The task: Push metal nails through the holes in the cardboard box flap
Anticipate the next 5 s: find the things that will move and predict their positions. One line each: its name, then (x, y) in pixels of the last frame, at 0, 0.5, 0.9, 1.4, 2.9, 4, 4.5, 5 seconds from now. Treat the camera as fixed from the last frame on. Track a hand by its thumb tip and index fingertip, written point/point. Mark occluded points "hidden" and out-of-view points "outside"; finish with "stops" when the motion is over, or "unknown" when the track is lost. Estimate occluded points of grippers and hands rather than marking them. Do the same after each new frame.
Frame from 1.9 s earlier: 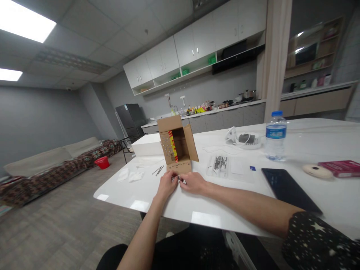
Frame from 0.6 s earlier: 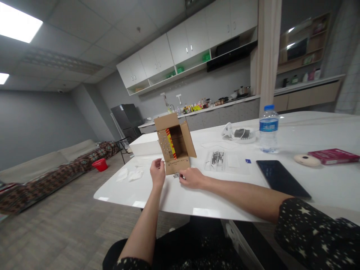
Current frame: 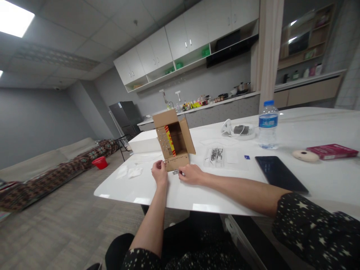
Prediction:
left hand: (163, 162)/(162, 161) (165, 162)/(165, 161) (167, 161)/(166, 161) (166, 162)/(168, 161) (171, 167)/(173, 164) (176, 169)/(176, 170) stops

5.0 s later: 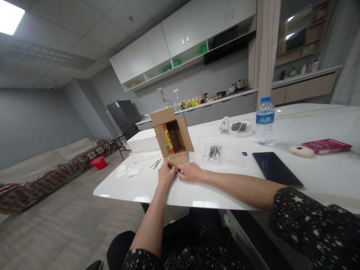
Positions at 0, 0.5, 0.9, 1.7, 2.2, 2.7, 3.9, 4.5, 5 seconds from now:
left hand: (173, 168)/(173, 167) (167, 162)/(167, 161) (164, 162)/(165, 161) (167, 161)/(169, 158) (168, 161)/(169, 160) (170, 164)/(173, 162) (175, 168)/(175, 169) (174, 166)/(175, 167) (167, 162)/(168, 162)

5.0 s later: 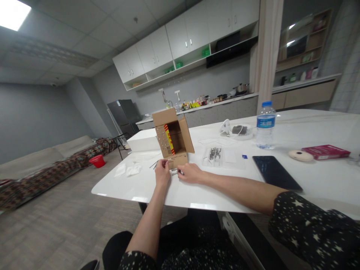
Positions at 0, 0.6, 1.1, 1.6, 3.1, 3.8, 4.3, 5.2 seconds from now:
left hand: (167, 162)/(168, 162) (166, 163)/(168, 160) (169, 164)/(170, 156) (173, 164)/(169, 155) (175, 169)/(173, 170) (174, 168)/(173, 169) (175, 169)/(174, 170) (170, 165)/(171, 165)

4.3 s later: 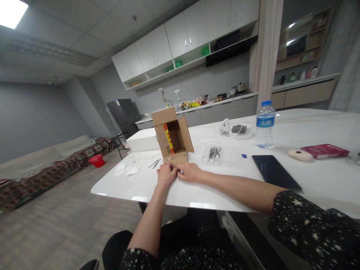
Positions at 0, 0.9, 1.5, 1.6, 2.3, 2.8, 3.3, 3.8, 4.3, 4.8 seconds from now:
left hand: (175, 168)/(173, 170) (170, 164)/(170, 164) (170, 163)/(168, 165) (171, 163)/(169, 165) (167, 163)/(166, 162) (167, 163)/(168, 161) (168, 167)/(170, 165) (167, 169)/(169, 169) (163, 165)/(166, 165) (162, 165)/(164, 164)

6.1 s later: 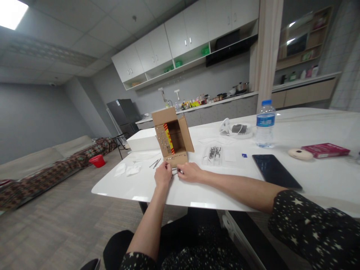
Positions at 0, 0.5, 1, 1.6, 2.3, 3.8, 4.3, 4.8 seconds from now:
left hand: (167, 166)/(170, 167) (168, 172)/(172, 172) (168, 171)/(172, 172) (169, 170)/(173, 172) (170, 171)/(174, 172) (165, 164)/(163, 159) (165, 160)/(165, 158) (166, 156)/(166, 155)

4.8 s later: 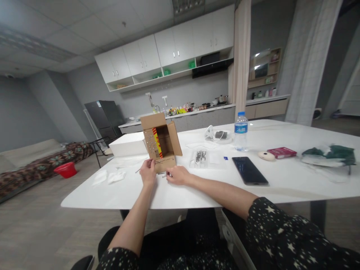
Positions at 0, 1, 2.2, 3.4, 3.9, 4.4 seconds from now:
left hand: (154, 161)/(154, 160) (159, 163)/(161, 161) (150, 178)/(148, 178) unknown

